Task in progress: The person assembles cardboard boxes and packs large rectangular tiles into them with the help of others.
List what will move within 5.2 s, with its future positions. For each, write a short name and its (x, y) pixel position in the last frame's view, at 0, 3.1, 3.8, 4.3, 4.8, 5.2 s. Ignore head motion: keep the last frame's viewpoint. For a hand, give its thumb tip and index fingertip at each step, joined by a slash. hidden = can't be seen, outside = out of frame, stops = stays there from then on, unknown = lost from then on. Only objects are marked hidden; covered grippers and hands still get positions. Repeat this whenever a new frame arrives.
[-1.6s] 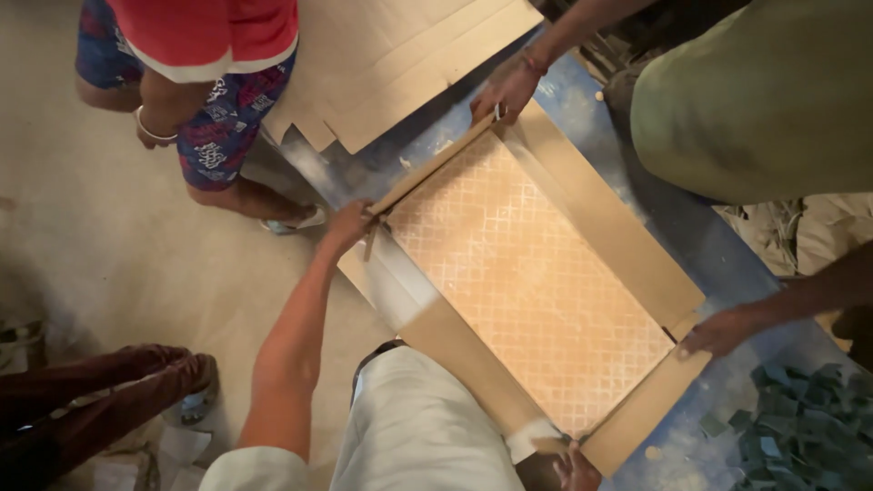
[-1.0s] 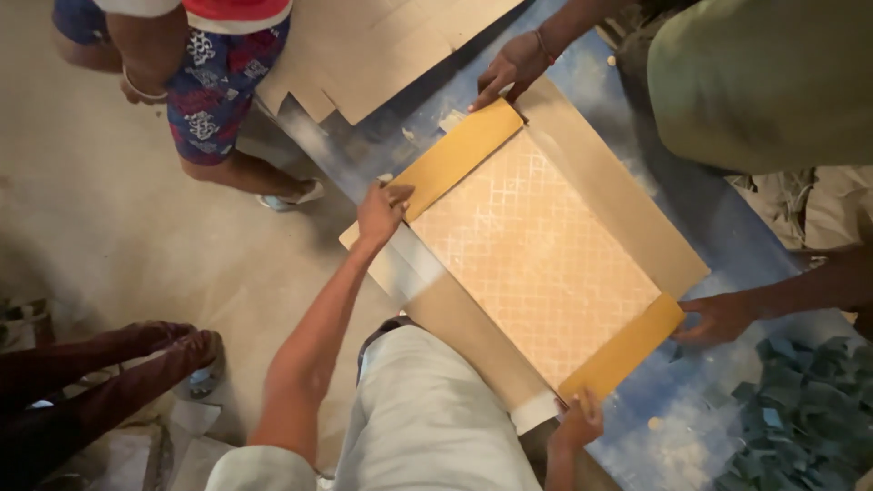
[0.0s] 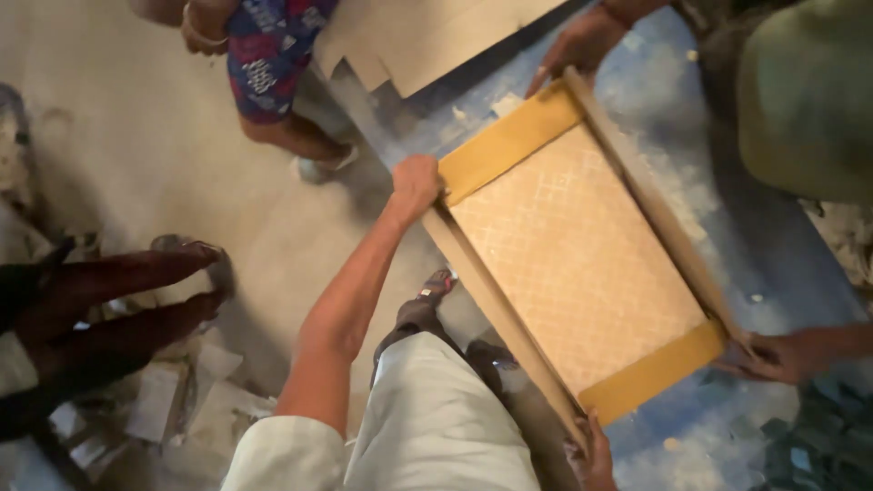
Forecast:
cardboard box with yellow outside: hidden hidden (513, 291) (517, 269) (529, 270) (510, 279)
left hand: (438, 180)/(430, 177) outside (439, 340)/(432, 311) (427, 317)/(395, 283) (464, 287)/(421, 292) (450, 301)/(409, 323)

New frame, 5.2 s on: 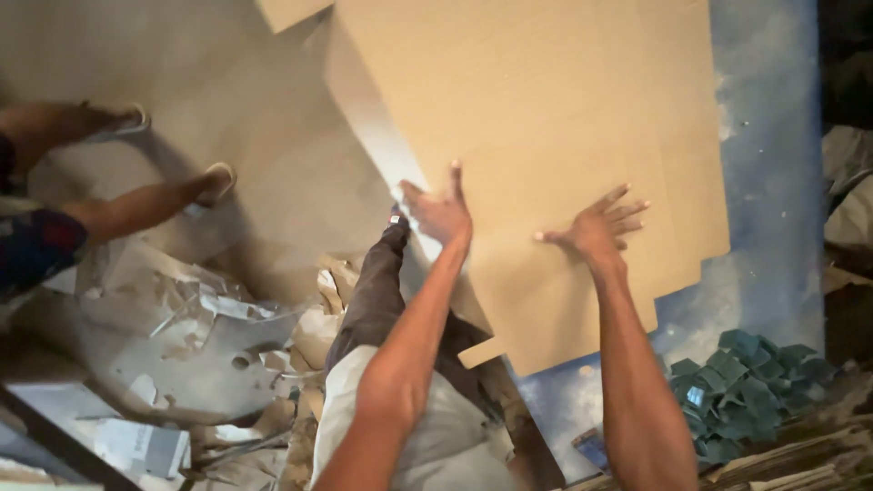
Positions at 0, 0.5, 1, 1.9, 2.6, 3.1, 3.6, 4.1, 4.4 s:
cardboard box with yellow outside: (532, 130) (491, 122) (483, 140) (523, 92) (538, 113) stops
green plastic corner protector: hidden hidden hidden (692, 365) (711, 356) (650, 345) (593, 409) (570, 375) (484, 325)
green plastic corner protector: (671, 347) (671, 347) (671, 347) (671, 347) (671, 347) (658, 373) (631, 446) (661, 474) (615, 427)
left hand: (458, 165)/(399, 186) (425, 196)/(381, 217) (445, 251)/(384, 256) (465, 265)/(440, 230) (476, 368)/(467, 345) (529, 397)/(525, 383) (592, 405)/(568, 414) (575, 382)/(565, 378) (485, 332)/(475, 320)
right hand: (536, 229)/(630, 192) (524, 246)/(613, 190) (533, 275)/(609, 202) (602, 429)/(607, 421) (710, 359)/(713, 359) (646, 352)/(649, 345) (599, 425)/(597, 418) (636, 433)/(641, 427) (593, 397)/(598, 373)

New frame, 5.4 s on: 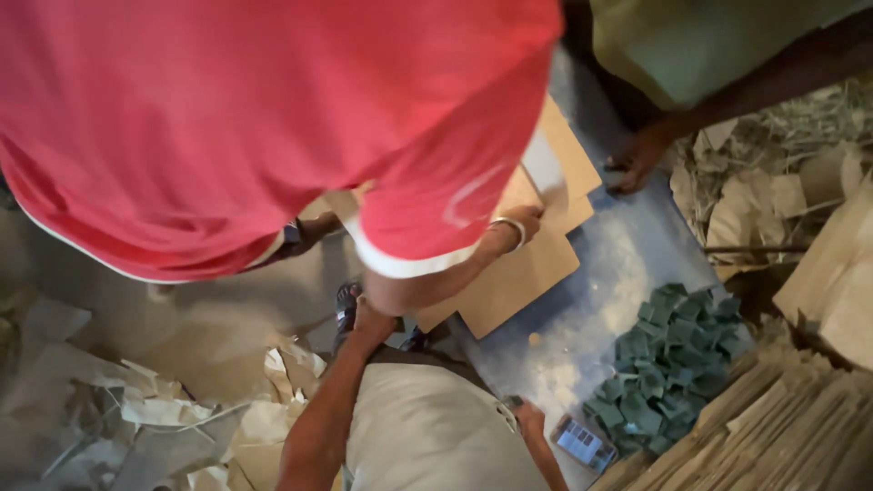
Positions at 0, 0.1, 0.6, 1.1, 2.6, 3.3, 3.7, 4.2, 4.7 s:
cardboard box with yellow outside: (505, 252) (505, 252) (505, 252) (505, 252) (505, 252) (505, 252) (505, 252) (505, 252) (322, 8)
stack of orange rectangular tiles: (516, 194) (516, 194) (516, 194) (516, 194) (402, 86) (388, 79) (384, 88) (368, 57) (343, 30)
green plastic corner protector: hidden hidden hidden (416, 320) (273, 27) (272, 24) (266, 24) (258, 25) (270, 32)
green plastic corner protector: (511, 404) (510, 397) (522, 381) (492, 311) (444, 261) (428, 260) (420, 266) (421, 256) (441, 260)
left hand: (392, 309)/(389, 289) (390, 316)/(387, 296) (394, 313)/(387, 294) (412, 328)/(413, 317) (273, 24)/(261, 32) (269, 16)/(269, 37) (265, 26)/(266, 38) (260, 13)/(259, 23) (265, 31)/outside
right hand: (505, 401)/(509, 396) (504, 398)/(508, 391) (514, 382)/(515, 375) (492, 303)/(486, 308) (463, 277)/(464, 278) (445, 272)/(454, 272) (443, 276)/(449, 274) (446, 270)/(447, 273) (444, 294)/(456, 278)

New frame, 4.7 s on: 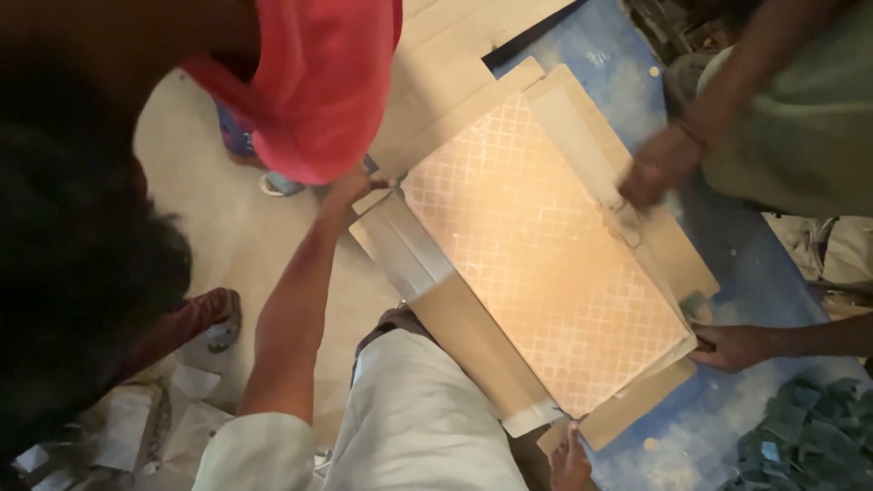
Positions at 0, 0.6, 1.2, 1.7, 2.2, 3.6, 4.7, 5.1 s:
cardboard box with yellow outside: (535, 259) (524, 258) (501, 242) (500, 248) (503, 247) (519, 238) (503, 253) (496, 243)
stack of orange rectangular tiles: (543, 254) (543, 254) (543, 254) (543, 254) (543, 254) (518, 226) (538, 254) (529, 259)
green plastic corner protector: (398, 187) (387, 186) (374, 178) (370, 188) hidden hidden hidden hidden
green plastic corner protector: (570, 419) (562, 416) (548, 406) (551, 410) hidden hidden hidden hidden
left hand: (393, 185)/(358, 137) (385, 184)/(370, 167) (372, 179)/(356, 159) (371, 189)/(351, 176) (361, 190)/(366, 161) (413, 164)/(395, 172) (448, 292)/(474, 283) (458, 302)/(489, 291)
right hand: (560, 439)/(573, 421) (547, 443)/(564, 419) (537, 435)/(551, 414) (559, 417)/(552, 414) (545, 414)/(552, 404) (559, 380)/(543, 375) (538, 420)/(534, 406) outside

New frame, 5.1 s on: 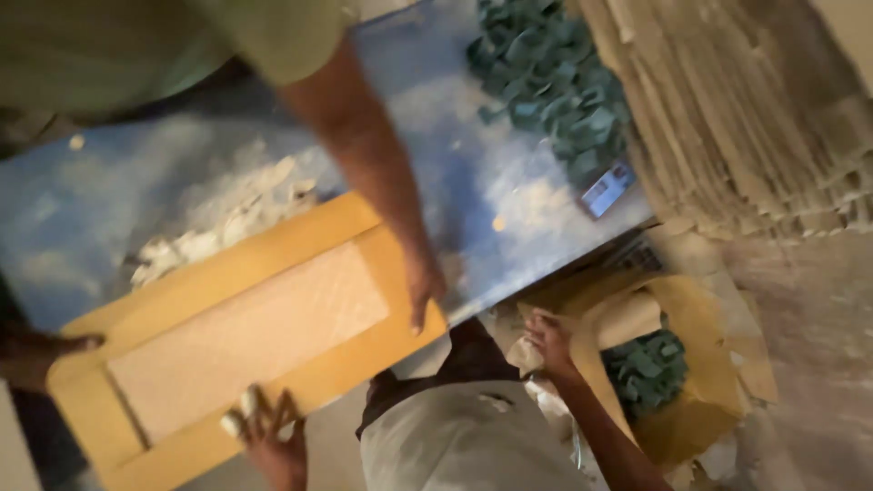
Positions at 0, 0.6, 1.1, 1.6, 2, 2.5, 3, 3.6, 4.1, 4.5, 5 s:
cardboard box with yellow outside: (252, 348) (233, 190) (137, 88) hidden hidden hidden hidden hidden hidden hidden hidden
cardboard box with yellow outside: hidden outside outside (541, 20) (301, 373) (294, 382) (280, 401) (290, 392) (279, 407) (293, 401) (293, 373)
stack of orange rectangular tiles: (250, 344) (234, 187) (118, 77) hidden hidden hidden hidden hidden hidden hidden hidden
left hand: (303, 416)/(286, 391) (391, 250)/(359, 235) (462, 295)/(448, 281) (457, 228)/(406, 219) (366, 431)/(351, 431) (371, 458)/outside (342, 470)/outside (333, 427)/(340, 470) (332, 434)/(337, 476) (323, 432)/(326, 476) (470, 412)/(439, 434)
right hand: (539, 309)/(533, 303) outside outside (522, 224)/(525, 171) (454, 402)/(415, 375) (357, 352)/(321, 324) (362, 361)/(323, 325) (371, 365)/(328, 339) (405, 390)/(349, 359) (391, 389)/(351, 362) (564, 253)/(558, 243)

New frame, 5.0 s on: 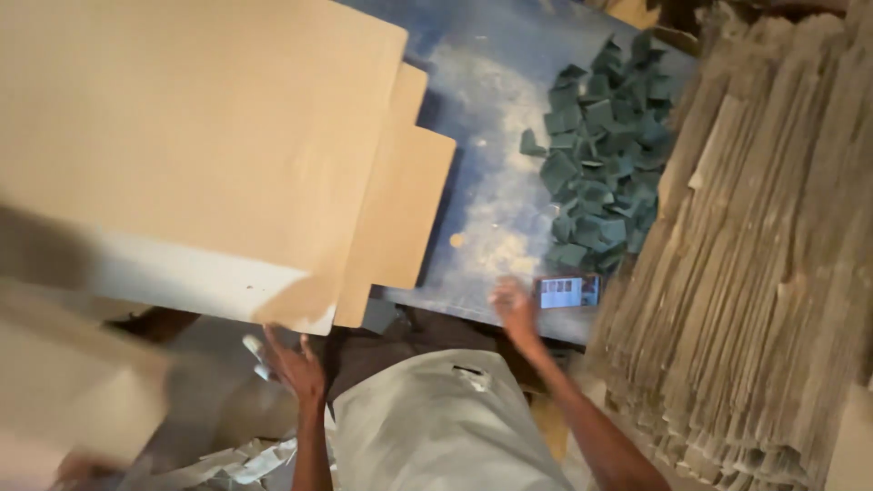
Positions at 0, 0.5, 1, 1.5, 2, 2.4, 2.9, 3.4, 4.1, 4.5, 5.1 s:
cardboard box with yellow outside: (191, 157) (196, 174) stops
stack of orange rectangular tiles: hidden (161, 180) (161, 180) (161, 180) (161, 180) (161, 180) (161, 180) outside (74, 274) (153, 253) (131, 247)
green plastic corner protector: hidden (559, 250) (418, 312) (400, 316) (393, 346) (318, 312) outside outside outside outside outside
green plastic corner protector: hidden hidden (529, 245) (529, 245) (528, 246) (435, 305) (328, 292) (312, 306) (327, 311) (349, 311) (343, 314)
left hand: (304, 333)/(262, 326) (343, 363)/(333, 350) (427, 316)/(417, 298) (400, 314)/(401, 304) (389, 358)/(390, 332) (312, 321)/(310, 317) outside outside outside outside outside
right hand: (491, 294)/(494, 284) (552, 251)/(557, 240) (486, 288)/(481, 288) (510, 260)/(513, 245) (533, 230)/(536, 224) (444, 287)/(448, 278) (376, 258)/(375, 263) (349, 290)/(354, 285) (337, 289)/(340, 287) (357, 287)/(359, 282) (358, 290)/(360, 291)

